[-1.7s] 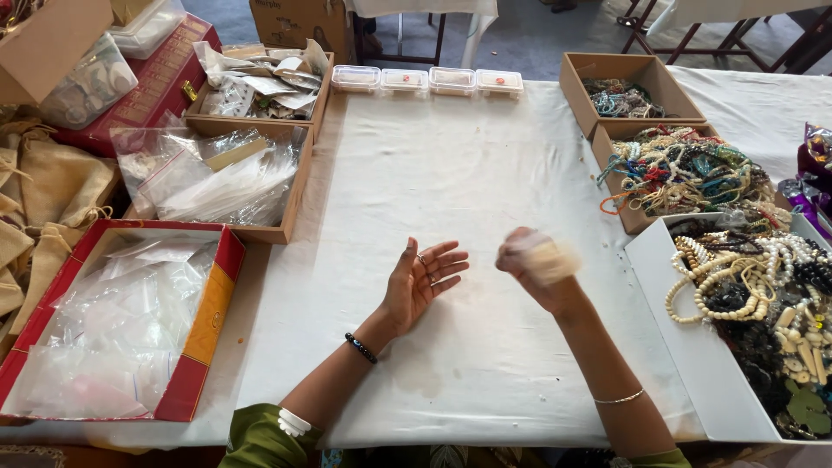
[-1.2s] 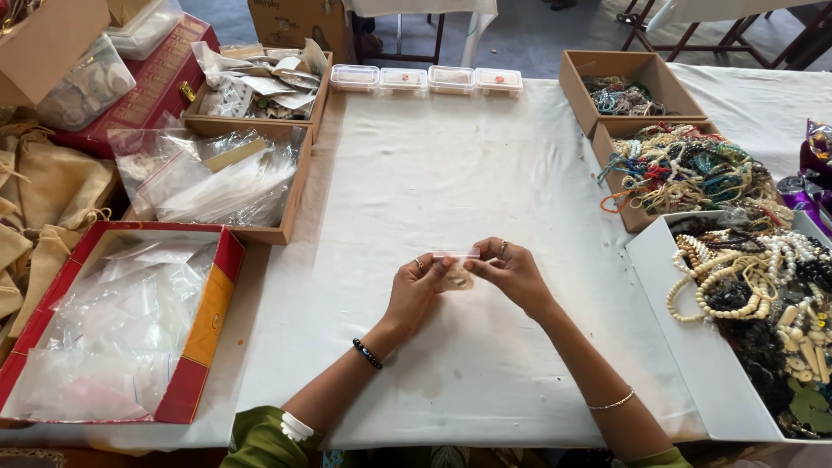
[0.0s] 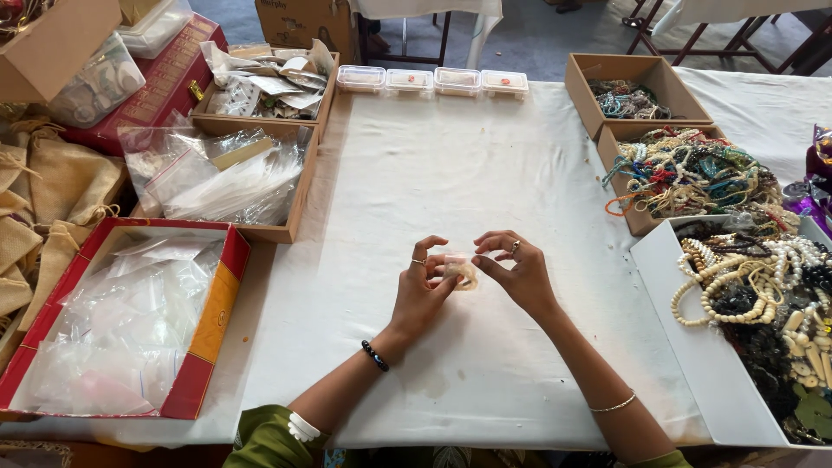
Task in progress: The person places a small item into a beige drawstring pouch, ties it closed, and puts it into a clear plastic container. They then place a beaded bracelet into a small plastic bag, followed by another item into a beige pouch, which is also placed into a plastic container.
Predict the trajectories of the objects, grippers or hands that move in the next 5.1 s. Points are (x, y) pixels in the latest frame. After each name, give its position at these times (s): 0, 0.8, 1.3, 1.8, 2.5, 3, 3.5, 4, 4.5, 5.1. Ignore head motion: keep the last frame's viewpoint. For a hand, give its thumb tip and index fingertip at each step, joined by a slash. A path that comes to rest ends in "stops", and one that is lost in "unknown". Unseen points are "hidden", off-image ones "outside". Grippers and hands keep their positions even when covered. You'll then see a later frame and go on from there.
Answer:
small clear plastic bag with cream bead bracelet: (459, 269) (460, 266) (458, 262) (460, 261) (465, 265) (468, 246) (468, 251) (466, 256) (473, 249) (495, 233)
beige drawstring pouch: hidden hidden hidden hidden hidden outside outside outside (306, 202) (416, 248)
left hand: (460, 273)/(445, 240) (458, 267)/(443, 245) (454, 265)/(448, 239) (455, 265)/(451, 241) (457, 265)/(451, 239) (407, 245)/(401, 229) (31, 202)/outside (28, 198)/outside (344, 237)/(326, 219) (451, 279)/(451, 262)
right hand: (476, 256)/(478, 248) (472, 263)/(479, 240) (475, 263)/(475, 249) (466, 275)/(477, 254) (470, 273)/(478, 263) (477, 251)/(480, 245) (477, 255)/(481, 245) (477, 259)/(480, 249) (480, 253)/(483, 246) (511, 234)/(506, 230)

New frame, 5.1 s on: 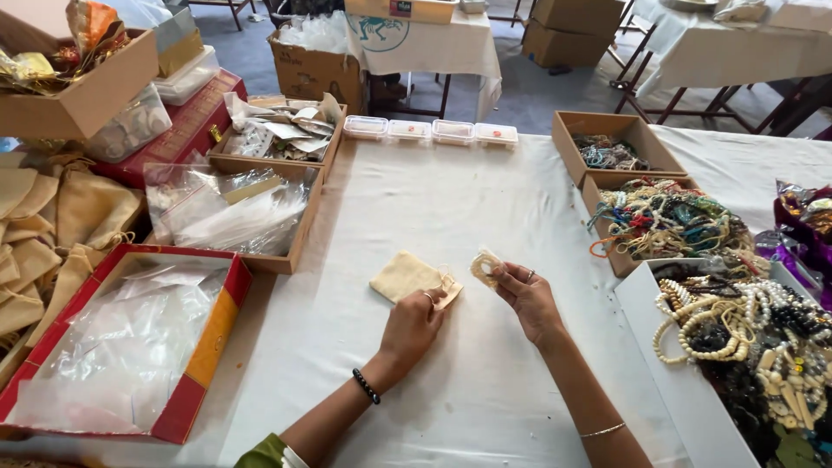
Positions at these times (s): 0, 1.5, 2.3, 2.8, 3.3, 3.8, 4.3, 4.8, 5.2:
beige drawstring pouch: (412, 279) (423, 296) (483, 309) (471, 293) (462, 287) (463, 289) (461, 287) (463, 289) (469, 287)
left hand: (445, 311)/(445, 295) (461, 319)/(458, 314) (459, 321)/(466, 306) (437, 291)/(451, 288) (404, 297)/(426, 295) (441, 322)/(436, 305) (414, 315)/(410, 312) (398, 319)/(397, 312) (406, 326)/(403, 312)
right hand: (502, 270)/(498, 266) (462, 306)/(472, 282) (501, 283)/(482, 278) (514, 271)/(490, 282) (508, 328)/(495, 301) (506, 313)/(511, 307) (510, 296)/(515, 296) (524, 325)/(518, 313) (539, 303)/(543, 300)

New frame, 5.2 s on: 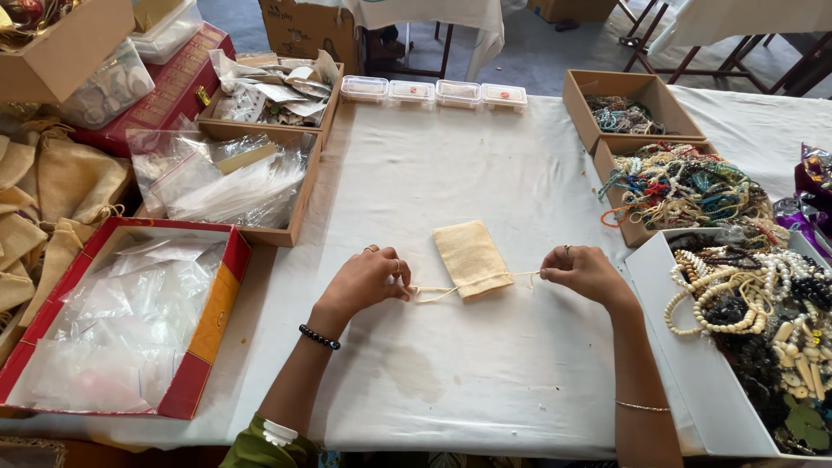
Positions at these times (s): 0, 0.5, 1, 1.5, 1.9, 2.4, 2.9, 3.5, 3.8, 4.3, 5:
left hand: (407, 299)/(404, 285) (444, 277)/(436, 271) (485, 241)/(474, 236) (470, 283)/(462, 276) (477, 261)/(474, 257) (481, 266)/(477, 262) (480, 285)/(478, 282) (480, 277)/(482, 266) (482, 275)/(482, 264) (496, 292)/(485, 266) (486, 285)/(483, 282)
right hand: (544, 274)/(547, 271) (501, 262)/(502, 256) (497, 262)/(489, 260) (499, 271)/(497, 259) (491, 273)/(490, 266) (489, 281)/(489, 274) (514, 264)/(507, 256) (497, 272)/(491, 269) (495, 289)/(483, 281) (491, 276)/(491, 264) (494, 280)/(488, 273)

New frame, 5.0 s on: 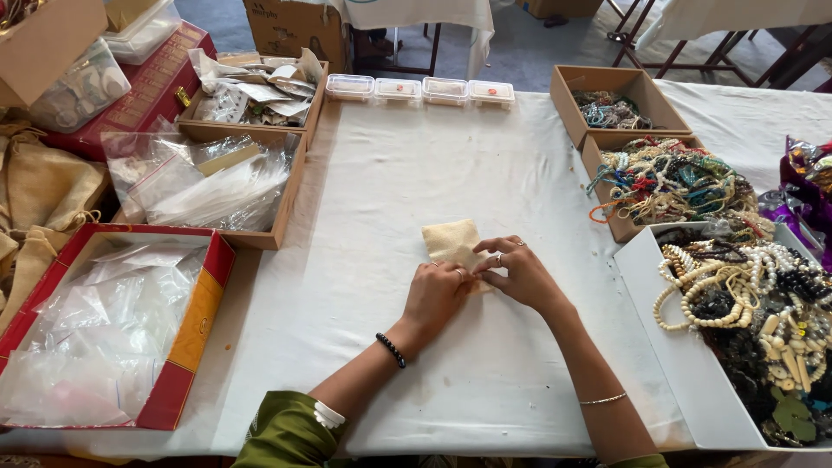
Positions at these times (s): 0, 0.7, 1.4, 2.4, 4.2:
beige drawstring pouch: (455, 252) (456, 248) (452, 242) (462, 269) (452, 271)
left hand: (473, 283)/(471, 280) (469, 287)/(460, 283) (448, 273)/(453, 256) (453, 287)/(455, 272) unknown

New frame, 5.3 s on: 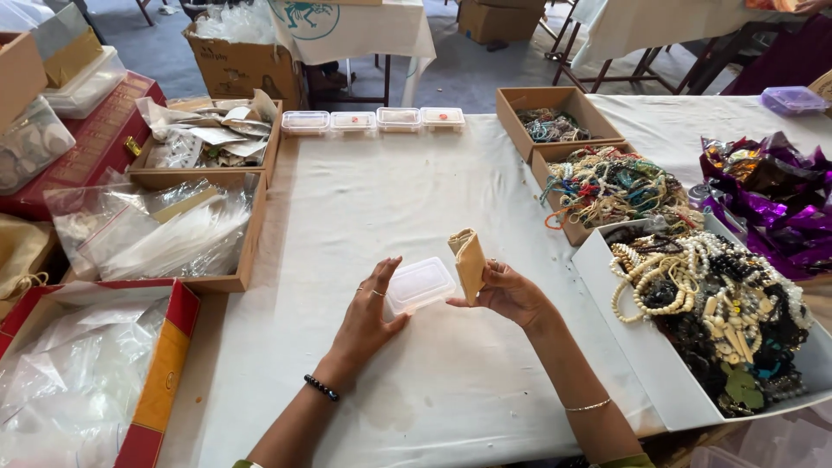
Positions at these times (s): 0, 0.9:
beige drawstring pouch: (468, 264) (503, 266)
left hand: (409, 316)/(397, 256) (400, 311)/(412, 268)
right hand: (489, 267)/(469, 262) (509, 278)/(508, 270)

